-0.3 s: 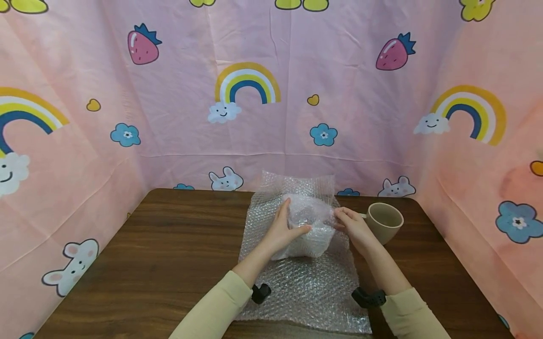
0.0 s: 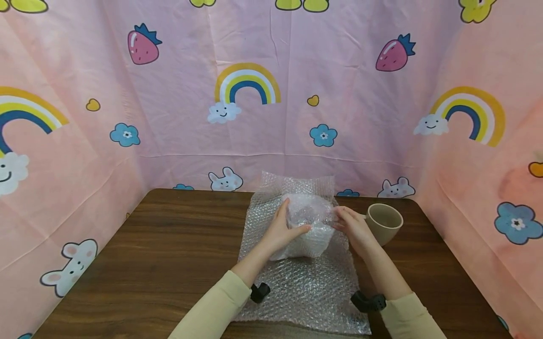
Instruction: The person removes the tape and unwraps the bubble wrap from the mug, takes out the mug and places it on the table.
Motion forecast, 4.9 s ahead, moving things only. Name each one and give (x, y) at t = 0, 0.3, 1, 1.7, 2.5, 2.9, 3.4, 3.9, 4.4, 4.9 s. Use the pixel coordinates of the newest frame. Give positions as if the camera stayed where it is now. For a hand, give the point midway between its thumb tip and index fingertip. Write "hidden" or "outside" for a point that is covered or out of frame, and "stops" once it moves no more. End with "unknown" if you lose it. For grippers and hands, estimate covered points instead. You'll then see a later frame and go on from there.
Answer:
bubble wrap sheet: (305, 229) (306, 229) (304, 227) (300, 228) (298, 228) (293, 227) (290, 226) (286, 227) stops
left hand: (290, 210) (290, 210) (287, 206) (283, 202) (277, 200) (264, 201) (257, 197) (250, 198) (246, 199) (241, 196)
right hand: (324, 210) (327, 207) (328, 206) (310, 214) (305, 217) stops

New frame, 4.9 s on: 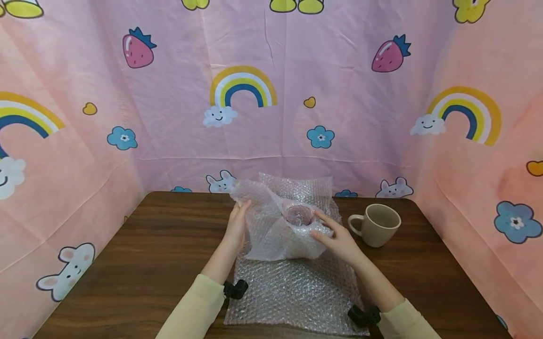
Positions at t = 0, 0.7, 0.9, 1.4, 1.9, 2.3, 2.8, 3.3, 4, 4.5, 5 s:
left hand: (239, 198) (227, 195) (231, 197) (245, 207) (264, 217) (274, 221) (277, 225) (276, 229) (274, 253) (271, 279) (264, 284)
right hand: (305, 221) (316, 218) (317, 213) (310, 208) (304, 207) (302, 209) (302, 211) (303, 208) (307, 201) (309, 205) (308, 206)

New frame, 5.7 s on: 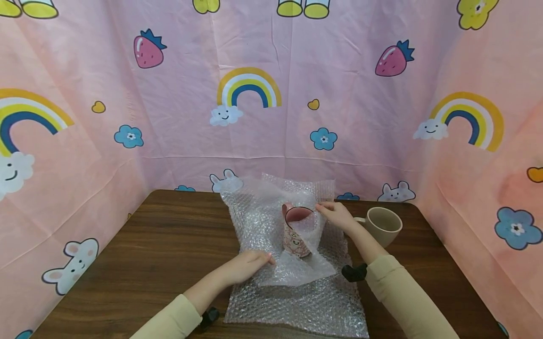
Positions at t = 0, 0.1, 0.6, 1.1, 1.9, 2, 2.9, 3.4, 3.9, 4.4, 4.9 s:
bubble wrap sheet: (284, 237) (284, 237) (284, 240) (286, 242) (291, 252) (292, 252) (294, 255) stops
left hand: (264, 259) (264, 259) (264, 260) (267, 263) (268, 276) unknown
right hand: (308, 205) (308, 206) (310, 208) (318, 215) (331, 236) (332, 239) (341, 265) (343, 275) stops

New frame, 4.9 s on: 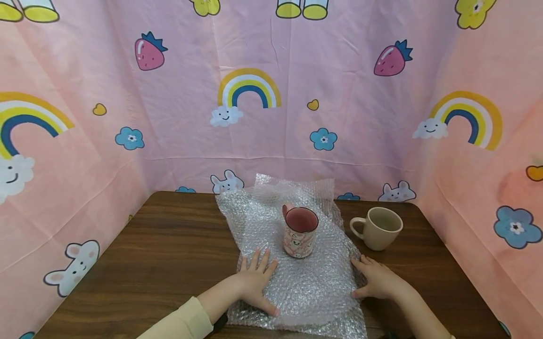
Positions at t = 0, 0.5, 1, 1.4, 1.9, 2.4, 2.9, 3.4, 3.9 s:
right hand: (342, 277) (337, 265) (325, 243) (311, 231) (302, 228) (295, 228) stops

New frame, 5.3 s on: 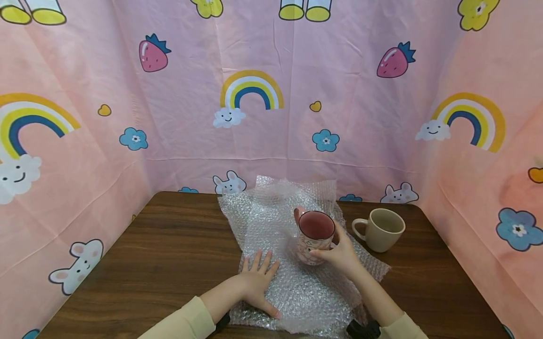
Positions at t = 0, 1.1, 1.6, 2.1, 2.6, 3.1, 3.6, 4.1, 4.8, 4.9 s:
pink patterned mug: (315, 237) (349, 239) (367, 237) (386, 235) (401, 236) (414, 238) (428, 238) (435, 241) (429, 248) (429, 248)
right hand: (308, 235) (344, 236) (362, 237) (383, 232) (398, 233) (410, 234) (424, 235) (430, 236) (427, 245) (426, 246)

